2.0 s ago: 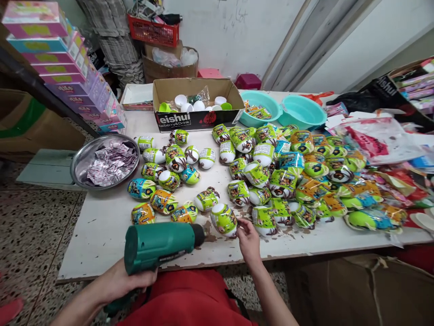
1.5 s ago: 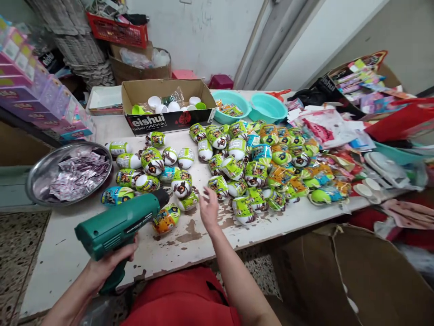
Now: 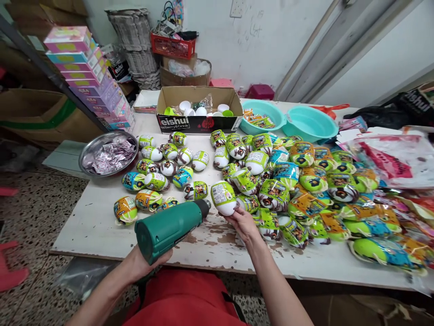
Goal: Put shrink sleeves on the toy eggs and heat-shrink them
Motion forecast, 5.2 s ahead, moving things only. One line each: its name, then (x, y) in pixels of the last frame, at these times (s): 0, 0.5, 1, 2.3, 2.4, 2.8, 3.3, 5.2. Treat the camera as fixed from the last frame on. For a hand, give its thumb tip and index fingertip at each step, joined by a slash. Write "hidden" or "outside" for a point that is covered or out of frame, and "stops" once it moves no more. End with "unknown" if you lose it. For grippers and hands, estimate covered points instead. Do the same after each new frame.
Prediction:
green heat gun: (168, 231) (155, 211) (131, 208) (221, 251) (221, 254) (194, 226) (169, 231) (208, 198)
green-sleeved white toy egg: (223, 197) (214, 212) (204, 189) (213, 176) stops
green-sleeved white toy egg: (249, 229) (249, 229) (249, 229) (245, 229) (246, 231) (242, 237) (228, 222) (199, 171)
green-sleeved white toy egg: (248, 203) (248, 203) (248, 203) (248, 203) (248, 203) (248, 203) (248, 203) (243, 182)
left hand: (173, 251)/(171, 251) (157, 238)/(159, 235) (141, 229)/(147, 225) (225, 262)/(224, 248) (226, 269)/(225, 254) (195, 253)/(191, 251) (168, 257)/(164, 259) (213, 215)/(208, 212)
right hand: (228, 209)/(229, 206) (228, 205)/(224, 204) (209, 196)/(212, 191) (260, 245)/(260, 237) (263, 247)/(260, 237) (263, 241)/(259, 231) (235, 236)/(239, 230) (263, 186)/(257, 184)

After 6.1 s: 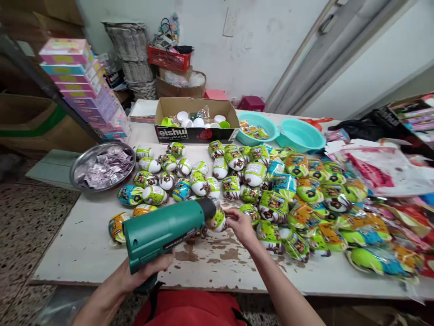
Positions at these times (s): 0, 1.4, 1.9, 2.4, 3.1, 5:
green heat gun: (165, 233) (245, 215) (213, 236) (182, 240) (163, 246) hidden
green-sleeved white toy egg: (216, 219) (172, 205) stops
green-sleeved white toy egg: hidden (272, 212) (253, 214) (240, 228) (221, 231) (182, 182)
green-sleeved white toy egg: hidden hidden hidden (248, 213) (248, 213) (238, 214)
left hand: (169, 255)/(170, 256) (251, 234)/(243, 237) (220, 260)/(213, 254) (186, 266)/(183, 265) (169, 275)/(167, 278) unknown
right hand: (222, 220)/(223, 213) (289, 222)/(288, 216) (267, 225)/(266, 223) (262, 229)/(255, 222) (227, 231)/(227, 224) (252, 215)/(248, 210)

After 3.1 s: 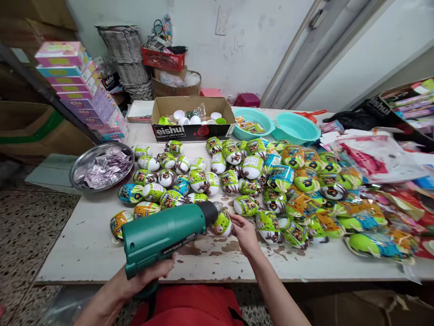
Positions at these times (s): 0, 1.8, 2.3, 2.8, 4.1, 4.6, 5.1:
green heat gun: (165, 236) hidden (183, 227) (180, 233) (208, 192) (204, 190) (192, 209)
green-sleeved white toy egg: (221, 223) (181, 178) stops
green-sleeved white toy egg: (246, 206) (237, 208) (234, 205) (228, 211) (197, 227) stops
green-sleeved white toy egg: (230, 181) (230, 181) (230, 181) (230, 181) (230, 181) (235, 185) (235, 188)
right hand: (227, 221)/(227, 215) (252, 207)/(247, 202) (243, 215)/(243, 212) (241, 212)/(237, 207) (237, 195)/(238, 184) (245, 191)/(243, 187) (241, 200)/(242, 200)

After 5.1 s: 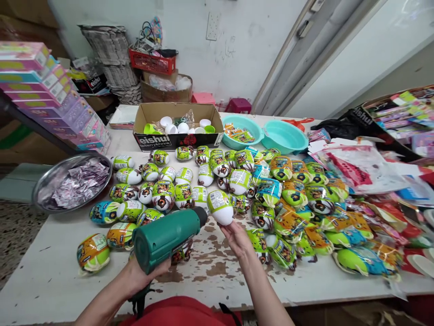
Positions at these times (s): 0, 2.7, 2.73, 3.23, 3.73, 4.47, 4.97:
green heat gun: (166, 238) (153, 232) (153, 232) (147, 230) (168, 223) (182, 172) (187, 171)
green-sleeved white toy egg: (220, 206) (161, 158) stops
green-sleeved white toy egg: (240, 205) (209, 197) (209, 197) (218, 202) (217, 209) (206, 226) (206, 226)
left hand: (171, 263)/(169, 263) (161, 251)/(161, 246) (161, 251)/(161, 245) (158, 250)/(163, 252) (173, 244)/(169, 251) (194, 189)/(191, 186) (195, 187)/(192, 185)
right hand: (226, 220)/(227, 218) (226, 196)/(221, 193) (226, 197)/(220, 194) (219, 205)/(220, 199) (228, 213)/(228, 208) (226, 201)/(224, 194) (207, 182)/(213, 179)

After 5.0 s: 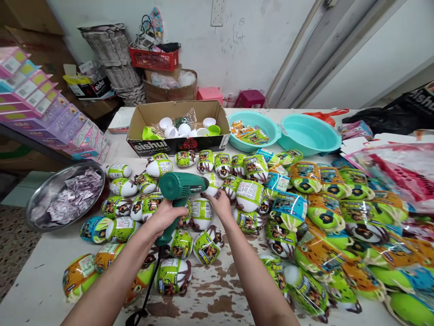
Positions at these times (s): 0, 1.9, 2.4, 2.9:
green heat gun: (180, 187) hidden (128, 270) (162, 232)
green-sleeved white toy egg: (212, 185) (196, 235) (201, 223) (183, 189)
right hand: (208, 195)/(217, 189) (212, 235)/(207, 228) (222, 227)/(221, 222) (253, 206)/(260, 198)

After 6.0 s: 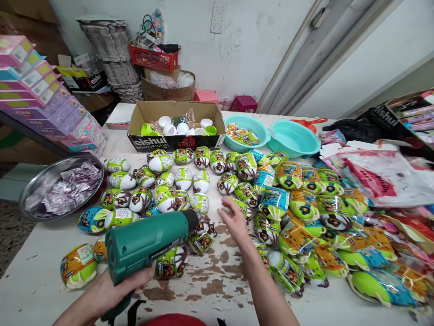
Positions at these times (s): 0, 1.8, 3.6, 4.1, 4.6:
green heat gun: (148, 243) (149, 228) hidden hidden hidden
green-sleeved white toy egg: (228, 183) (206, 190) (186, 198) stops
left hand: (148, 268)/(145, 276) (149, 252)/(148, 255) unknown
right hand: (221, 208)/(222, 200) (215, 201)/(216, 197) (183, 215)/(190, 183) (204, 194)/(203, 188) (205, 195)/(198, 193)

